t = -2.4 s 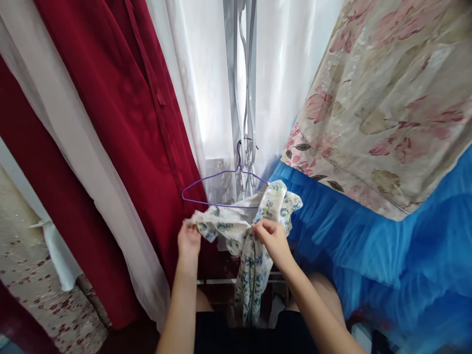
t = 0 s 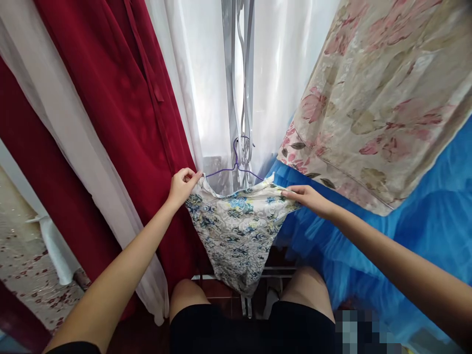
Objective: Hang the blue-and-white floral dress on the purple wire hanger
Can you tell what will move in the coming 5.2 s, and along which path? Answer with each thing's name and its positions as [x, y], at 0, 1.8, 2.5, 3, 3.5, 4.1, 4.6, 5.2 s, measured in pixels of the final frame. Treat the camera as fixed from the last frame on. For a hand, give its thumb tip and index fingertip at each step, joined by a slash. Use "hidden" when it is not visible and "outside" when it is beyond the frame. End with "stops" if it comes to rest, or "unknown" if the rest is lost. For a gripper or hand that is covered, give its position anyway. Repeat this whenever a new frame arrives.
blue-and-white floral dress: [240, 231] [258, 252] [248, 250] [243, 246] [242, 247] [257, 233] [249, 230] [254, 233]
purple wire hanger: [236, 177] [266, 171] [252, 184] [256, 183] [256, 184] [255, 180] stops
left hand: [202, 174]/[198, 179] [190, 208]/[209, 203] [234, 280]/[232, 273] [237, 282]/[234, 271] [233, 281]/[228, 269] [259, 270]/[260, 273] [257, 276]/[263, 275] [250, 174]/[251, 180]
right hand: [283, 193]/[281, 196] [315, 185]/[308, 189] [307, 235]/[305, 238] [254, 256]/[256, 264] [254, 260]/[257, 270] [260, 258]/[263, 271] [264, 179]/[260, 186] [257, 194]/[264, 201]

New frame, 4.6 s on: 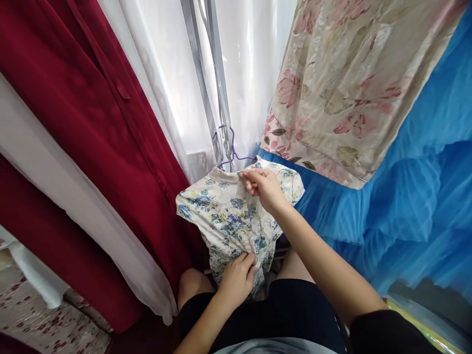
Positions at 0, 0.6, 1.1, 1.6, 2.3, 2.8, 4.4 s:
blue-and-white floral dress: [237, 221] [241, 224] [253, 232] [270, 226] [274, 302] [232, 231] [250, 233]
left hand: [251, 263]/[256, 262] [229, 167]/[232, 172] [194, 212]/[197, 215] [235, 232]/[242, 235] [261, 307]/[259, 305] [185, 215]/[179, 208] [188, 192]/[186, 188]
right hand: [244, 170]/[242, 177] [241, 185]/[248, 191] [240, 215]/[246, 221] [287, 227]/[281, 232] [301, 295]/[275, 297] [257, 196]/[252, 189] unknown

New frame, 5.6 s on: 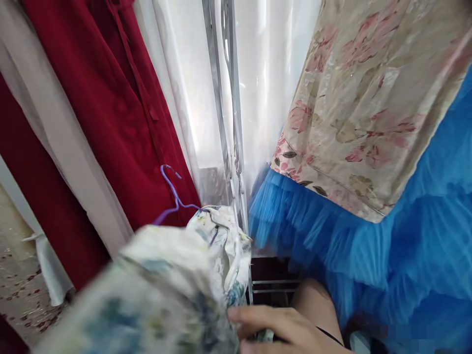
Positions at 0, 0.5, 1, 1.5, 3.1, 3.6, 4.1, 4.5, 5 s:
blue-and-white floral dress: hidden hidden [229, 247] [223, 253] [239, 252] [249, 295] [292, 282] [248, 250] [236, 244]

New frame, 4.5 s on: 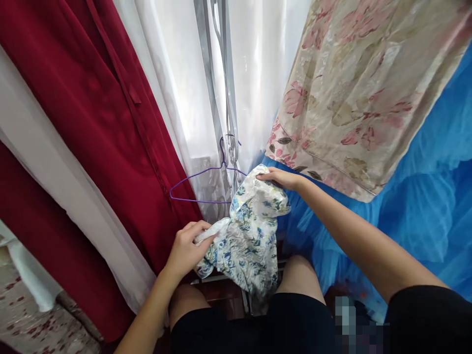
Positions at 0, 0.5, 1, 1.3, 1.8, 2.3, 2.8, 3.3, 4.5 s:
blue-and-white floral dress: [249, 238] [236, 234] [235, 233] [240, 222] [174, 303] [248, 238] [246, 244] [251, 242] [253, 226]
purple wire hanger: [220, 181] [220, 181] [225, 176] [218, 163] [164, 226] [254, 168] [236, 175] [243, 176] [240, 178]
left hand: [215, 236]/[215, 232] [180, 204]/[180, 199] [194, 184]/[188, 177] [199, 173]/[192, 169] [203, 172]/[215, 185] [182, 202]/[202, 196] [212, 251]/[205, 244] [245, 270]/[236, 255] [251, 263]/[252, 260]
right hand: [258, 179]/[257, 180] [257, 183]/[259, 183] [276, 193]/[278, 194] [283, 158]/[281, 166] [246, 216]/[240, 217] [311, 184]/[308, 189] [298, 176]/[292, 180] [300, 170]/[295, 175] [251, 255]/[247, 273]

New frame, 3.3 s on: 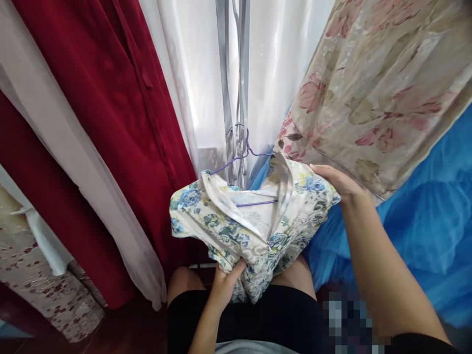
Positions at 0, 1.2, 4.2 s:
blue-and-white floral dress: [251, 234] [255, 219] [272, 294]
left hand: [243, 260]/[235, 245] [249, 254]/[250, 251] [234, 313]/[229, 301]
right hand: [308, 167]/[302, 173] [250, 247]/[245, 263] [299, 286]/[293, 292]

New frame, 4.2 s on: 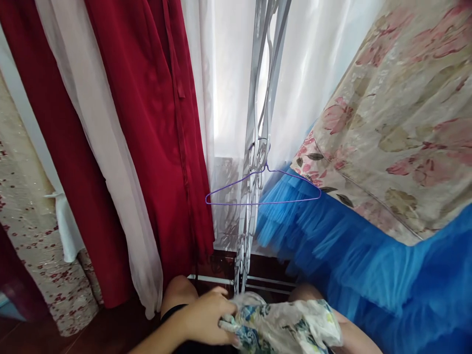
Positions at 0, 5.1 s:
blue-and-white floral dress: [280, 326] [244, 251]
left hand: [234, 340]/[230, 324] [209, 261]/[224, 247]
right hand: [314, 324]/[306, 330] [277, 271]/[273, 275]

